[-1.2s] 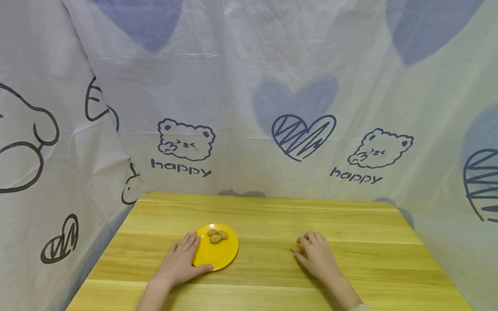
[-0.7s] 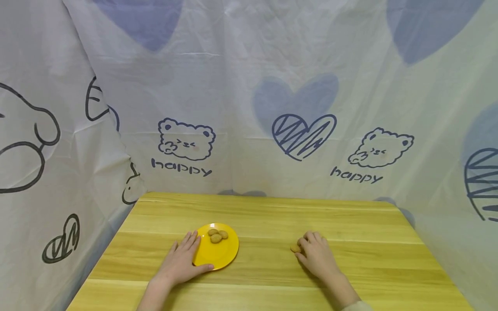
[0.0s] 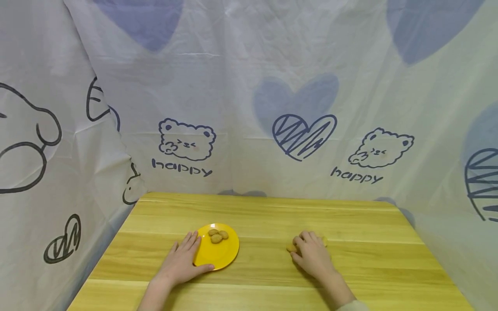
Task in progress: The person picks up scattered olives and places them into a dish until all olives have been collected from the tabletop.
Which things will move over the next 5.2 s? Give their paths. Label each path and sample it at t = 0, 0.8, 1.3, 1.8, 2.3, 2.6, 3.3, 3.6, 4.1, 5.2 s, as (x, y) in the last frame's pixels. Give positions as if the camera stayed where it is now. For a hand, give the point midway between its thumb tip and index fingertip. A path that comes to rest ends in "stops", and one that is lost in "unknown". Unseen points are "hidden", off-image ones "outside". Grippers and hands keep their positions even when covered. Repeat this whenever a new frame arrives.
tan olive: (292, 248) (278, 243) (263, 237) (249, 236) (235, 235) (228, 236) (217, 236) (210, 235) (207, 236) (204, 236)
right hand: (289, 245) (274, 238) (261, 234) (247, 233) (235, 232) (228, 233) (216, 233) (211, 232) stops

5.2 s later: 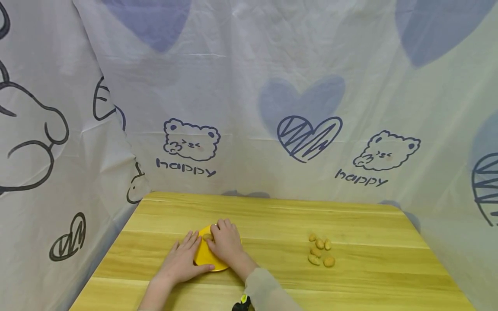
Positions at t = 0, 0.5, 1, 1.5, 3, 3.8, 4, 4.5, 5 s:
right hand: (211, 233) (212, 233) (218, 231) (234, 233) (289, 246) (307, 252) stops

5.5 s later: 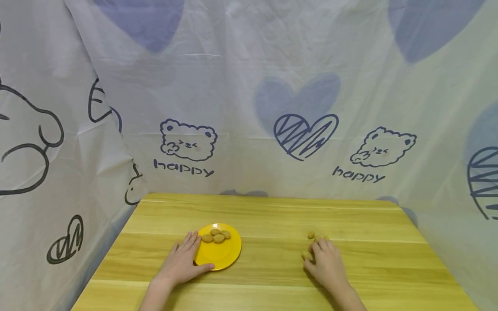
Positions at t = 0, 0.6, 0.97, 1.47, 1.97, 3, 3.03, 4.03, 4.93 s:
elongated tan olive: (307, 256) (293, 254) (283, 251) (268, 245) (253, 242) (234, 244) (233, 244) (228, 242) (228, 241)
right hand: (303, 252) (289, 249) (279, 246) (265, 240) (252, 238) (233, 239) stops

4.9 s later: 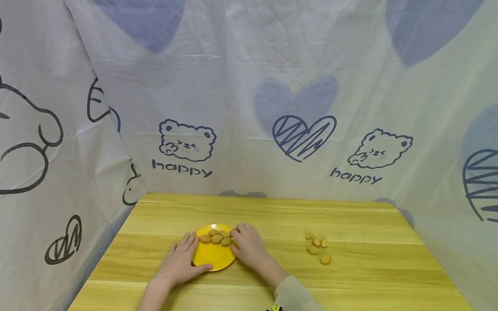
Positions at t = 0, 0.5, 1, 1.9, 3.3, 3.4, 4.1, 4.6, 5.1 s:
right hand: (230, 236) (239, 236) (251, 236) (272, 241) (305, 244) stops

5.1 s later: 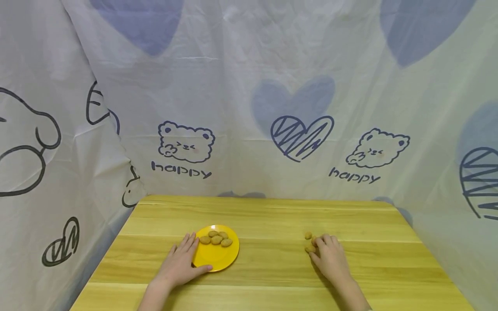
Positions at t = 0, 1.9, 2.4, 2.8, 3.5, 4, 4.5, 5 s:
tan olive: (310, 249) (269, 247) (257, 247) (249, 246) (234, 247) (223, 247) (214, 248) (210, 247)
right hand: (307, 245) (267, 244) (255, 243) (248, 243) (234, 243) (224, 243) (216, 243) (211, 243)

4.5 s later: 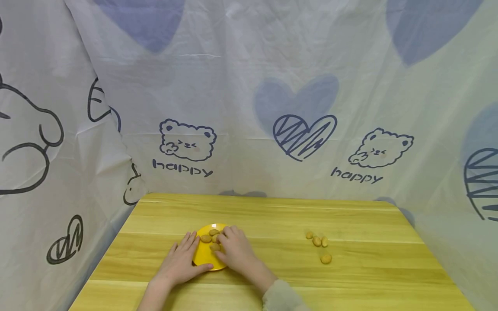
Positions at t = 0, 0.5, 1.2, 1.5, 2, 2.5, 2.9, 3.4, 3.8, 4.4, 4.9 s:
tan olive: (215, 247) (210, 246) (208, 246) stops
right hand: (217, 242) (212, 242) (208, 240) (208, 239) (208, 237) (209, 237) (213, 237) (221, 239) (228, 241) (245, 246) (264, 243)

